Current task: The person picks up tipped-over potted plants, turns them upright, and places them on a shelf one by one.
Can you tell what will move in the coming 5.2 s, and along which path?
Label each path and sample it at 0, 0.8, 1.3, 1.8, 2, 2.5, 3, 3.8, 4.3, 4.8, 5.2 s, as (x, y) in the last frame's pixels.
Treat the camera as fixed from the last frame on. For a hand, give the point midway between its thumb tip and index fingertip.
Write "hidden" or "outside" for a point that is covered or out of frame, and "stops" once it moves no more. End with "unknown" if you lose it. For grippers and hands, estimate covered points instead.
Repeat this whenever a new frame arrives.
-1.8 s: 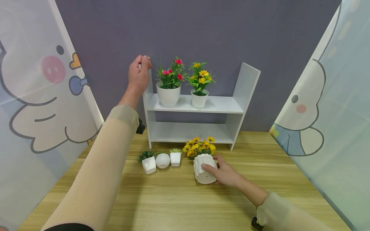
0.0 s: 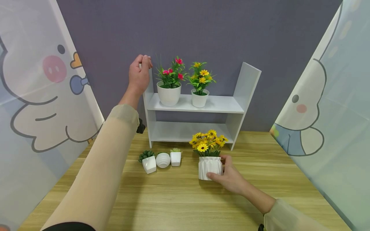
yellow daisies in ribbed white pot: (209, 158) (211, 156) (211, 156) (211, 157) (211, 157) (211, 158) (210, 158) (209, 158) (213, 149) (221, 132) (230, 117)
right hand: (215, 168) (216, 167) (215, 166) (211, 169) (210, 170) (208, 168) (208, 170) (207, 171) (210, 161) (220, 144) (228, 129)

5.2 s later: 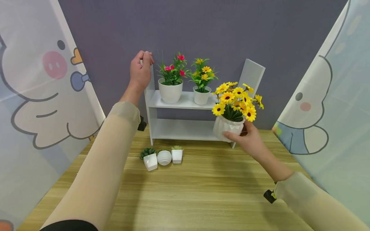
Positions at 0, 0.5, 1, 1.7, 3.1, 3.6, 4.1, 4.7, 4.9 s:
yellow daisies in ribbed white pot: (232, 115) (237, 98) (235, 88) (233, 87) (231, 84) stops
right hand: (231, 127) (235, 112) (234, 99) (232, 98) (230, 95) (231, 96) (232, 95) (233, 97) (234, 99)

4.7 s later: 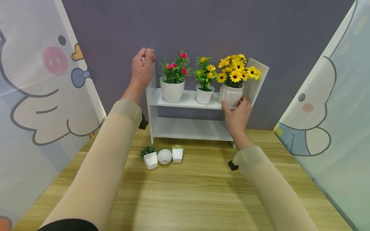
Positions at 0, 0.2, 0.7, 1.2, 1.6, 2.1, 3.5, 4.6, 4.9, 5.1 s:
right hand: (236, 97) (237, 99) (236, 112) (224, 132) (210, 147) (193, 158) (180, 157) (182, 152) stops

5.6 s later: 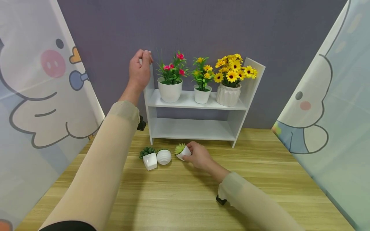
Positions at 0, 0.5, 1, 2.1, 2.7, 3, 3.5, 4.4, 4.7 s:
light green succulent in square white pot: (183, 151) (185, 152) (185, 153) (185, 153) (189, 152) (196, 147) (215, 138) (226, 134) (227, 133)
right hand: (183, 155) (187, 156) (189, 158) (187, 157) (190, 155) (199, 149) (218, 139) (230, 135) (231, 135)

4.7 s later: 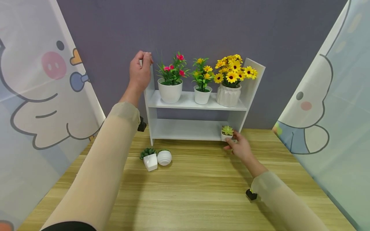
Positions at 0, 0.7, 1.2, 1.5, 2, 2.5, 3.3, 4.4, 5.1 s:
right hand: (231, 136) (231, 136) (230, 136) (232, 139) (228, 150) (210, 158) (184, 164) (165, 161) (165, 159)

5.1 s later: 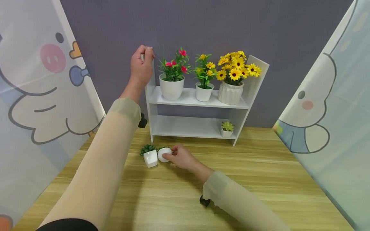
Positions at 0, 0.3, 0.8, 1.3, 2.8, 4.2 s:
green succulent in round white pot: (165, 154) (165, 155) (166, 157) (168, 159) (171, 156) (195, 130)
right hand: (165, 156) (165, 157) (167, 161) (170, 165) (171, 161) (197, 133)

